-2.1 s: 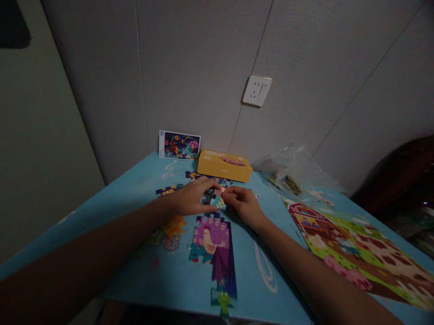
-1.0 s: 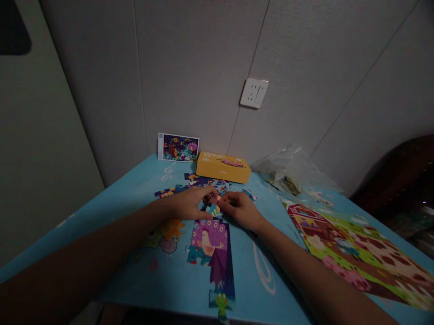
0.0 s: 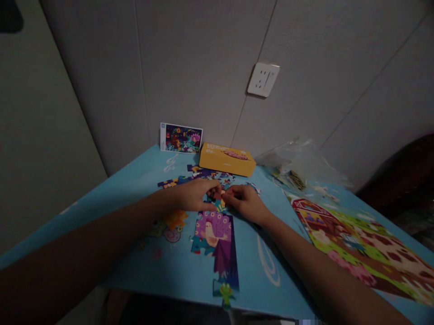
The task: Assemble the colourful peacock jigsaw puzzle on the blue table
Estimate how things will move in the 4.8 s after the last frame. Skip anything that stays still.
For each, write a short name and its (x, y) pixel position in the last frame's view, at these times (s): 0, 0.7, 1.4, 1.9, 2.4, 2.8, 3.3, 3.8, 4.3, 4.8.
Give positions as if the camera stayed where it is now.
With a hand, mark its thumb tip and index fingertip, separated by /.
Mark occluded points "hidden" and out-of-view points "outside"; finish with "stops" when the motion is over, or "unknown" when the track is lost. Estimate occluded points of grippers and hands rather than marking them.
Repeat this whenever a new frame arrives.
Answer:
assembled peacock puzzle section: (218, 243) (218, 243) (218, 243) (218, 243) (218, 243) (218, 243) (218, 243) (218, 243) (221, 244) (224, 230)
red, teal and yellow puzzle piece: (219, 201) (220, 202) (220, 199) (241, 195) hidden hidden hidden hidden hidden hidden
corner puzzle piece with yellow leaves: hidden hidden hidden hidden (239, 192) (230, 184) (227, 186) (224, 196) (230, 200) (226, 217)
left hand: (216, 209)/(221, 197) (217, 213)/(218, 198) (217, 208)/(218, 199) (199, 172)/(198, 172) (198, 174)/(196, 175) (221, 194)/(226, 172) (220, 196)/(228, 180) (217, 206)/(228, 188) (205, 254)/(234, 224) (208, 229)/(226, 217)
right hand: (222, 195)/(226, 204) (221, 198)/(225, 206) (222, 197)/(224, 206) (260, 175)/(258, 178) (236, 191)/(244, 189) (231, 186)/(236, 186) (225, 196)/(227, 173) (226, 193)/(226, 191) (233, 192)/(235, 194) (226, 216)/(229, 213)

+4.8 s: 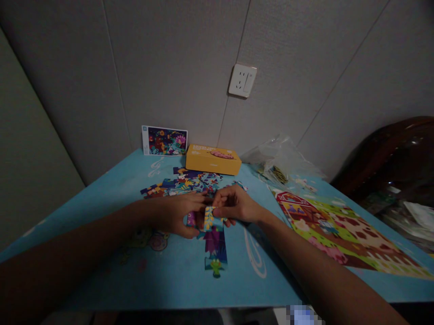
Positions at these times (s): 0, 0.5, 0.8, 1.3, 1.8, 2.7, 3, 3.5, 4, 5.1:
assembled peacock puzzle section: (211, 231) (207, 220) (206, 216) (207, 220) stops
corner puzzle piece with yellow leaves: (212, 218) (216, 243) (210, 228) (212, 255) (211, 259) (216, 240) (209, 235) (214, 270) (215, 276) (213, 278)
left hand: (195, 232)/(213, 218) (194, 225)/(209, 201) (194, 224)/(206, 199) stops
right hand: (211, 217)/(215, 213) (214, 241)/(217, 238) (210, 225)/(216, 223) (214, 262)/(200, 235) (209, 247)/(203, 238) (213, 238)/(211, 222) (212, 238)/(200, 223) (212, 272)/(216, 250) (215, 275)/(232, 268) (216, 267)/(234, 272)

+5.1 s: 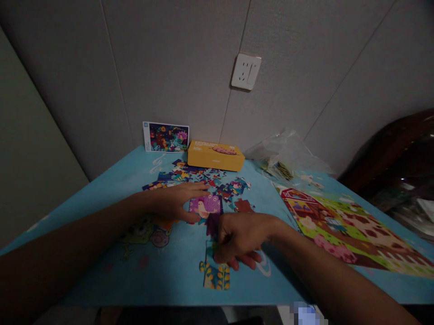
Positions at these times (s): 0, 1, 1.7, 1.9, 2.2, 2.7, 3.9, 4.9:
dark red and blue puzzle piece: hidden (224, 191) (224, 191) (223, 192) (220, 194) (218, 193) (215, 188) (209, 199)
left hand: (195, 220)/(208, 194) (196, 220)/(209, 194) (197, 220)/(211, 195) (197, 219)/(211, 195) (198, 220)/(212, 195) (198, 220)/(212, 197) (201, 218)/(213, 196) (206, 206)/(208, 192)
right hand: (219, 265)/(237, 269) (228, 192)/(226, 188) (228, 194)/(224, 190) (228, 194)/(223, 189) (228, 197)/(219, 190) (227, 197)/(218, 190) (219, 194)/(217, 189) (212, 195)/(215, 202)

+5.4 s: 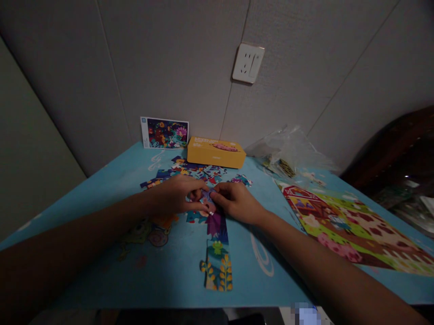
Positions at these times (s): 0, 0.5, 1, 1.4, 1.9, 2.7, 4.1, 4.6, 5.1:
left hand: (207, 210)/(207, 196) (206, 211)/(208, 200) (207, 214)/(205, 204) (206, 213)/(205, 204) (206, 213)/(204, 204) (207, 217)/(205, 205) (206, 214)/(208, 200) (208, 235)/(216, 230) (207, 230)/(216, 227)

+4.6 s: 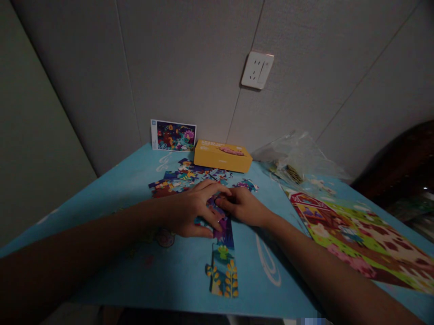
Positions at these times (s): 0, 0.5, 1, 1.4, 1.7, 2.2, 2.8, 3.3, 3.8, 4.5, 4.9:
dark red and blue puzzle piece: (216, 204) (215, 204) (215, 204) (215, 206) (215, 205) (215, 203) (224, 185) (221, 190) (239, 184) (234, 182) (225, 188)
dark purple puzzle piece: hidden hidden hidden hidden hidden hidden hidden hidden (207, 188) (203, 186) (184, 194)
left hand: (214, 238)/(222, 234) (213, 234)/(222, 231) (213, 232)/(222, 230) (213, 230)/(220, 230) (212, 227)/(219, 228) (212, 224)/(217, 226) (214, 208)/(222, 202) (213, 195)/(217, 184) (207, 177)/(204, 177) (197, 185)/(198, 187) (188, 174)/(182, 174)
right hand: (217, 202)/(223, 209) (218, 202)/(222, 209) (218, 202)/(219, 208) (216, 202)/(221, 210) (217, 203)/(219, 210) (217, 203)/(220, 208) (232, 179)/(232, 185) (224, 187)/(222, 190) (245, 169)/(242, 170) (241, 173)/(238, 171) (232, 180)/(228, 180)

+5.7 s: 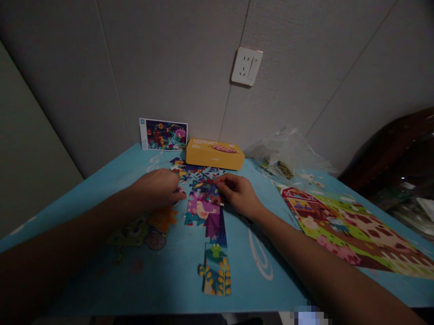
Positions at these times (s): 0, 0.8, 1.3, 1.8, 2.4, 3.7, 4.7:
dark red and blue puzzle piece: (211, 192) (213, 195) (213, 197) (214, 198) (211, 214) (213, 200) (212, 199)
dark purple puzzle piece: (176, 194) (176, 194) (178, 192) (183, 191) (184, 191) (197, 189) (198, 190)
left hand: (185, 194)/(174, 193) (182, 174)/(171, 178) (185, 196)/(170, 188) (184, 197)/(185, 192) (184, 199)/(189, 190) (203, 199)/(202, 189) (203, 200)/(204, 190)
right hand: (217, 185)/(214, 185) (214, 187)/(213, 189) (214, 187)/(213, 191) (214, 188)/(212, 191) (210, 203)/(202, 204) (208, 201)/(208, 179) (208, 202)/(218, 206)

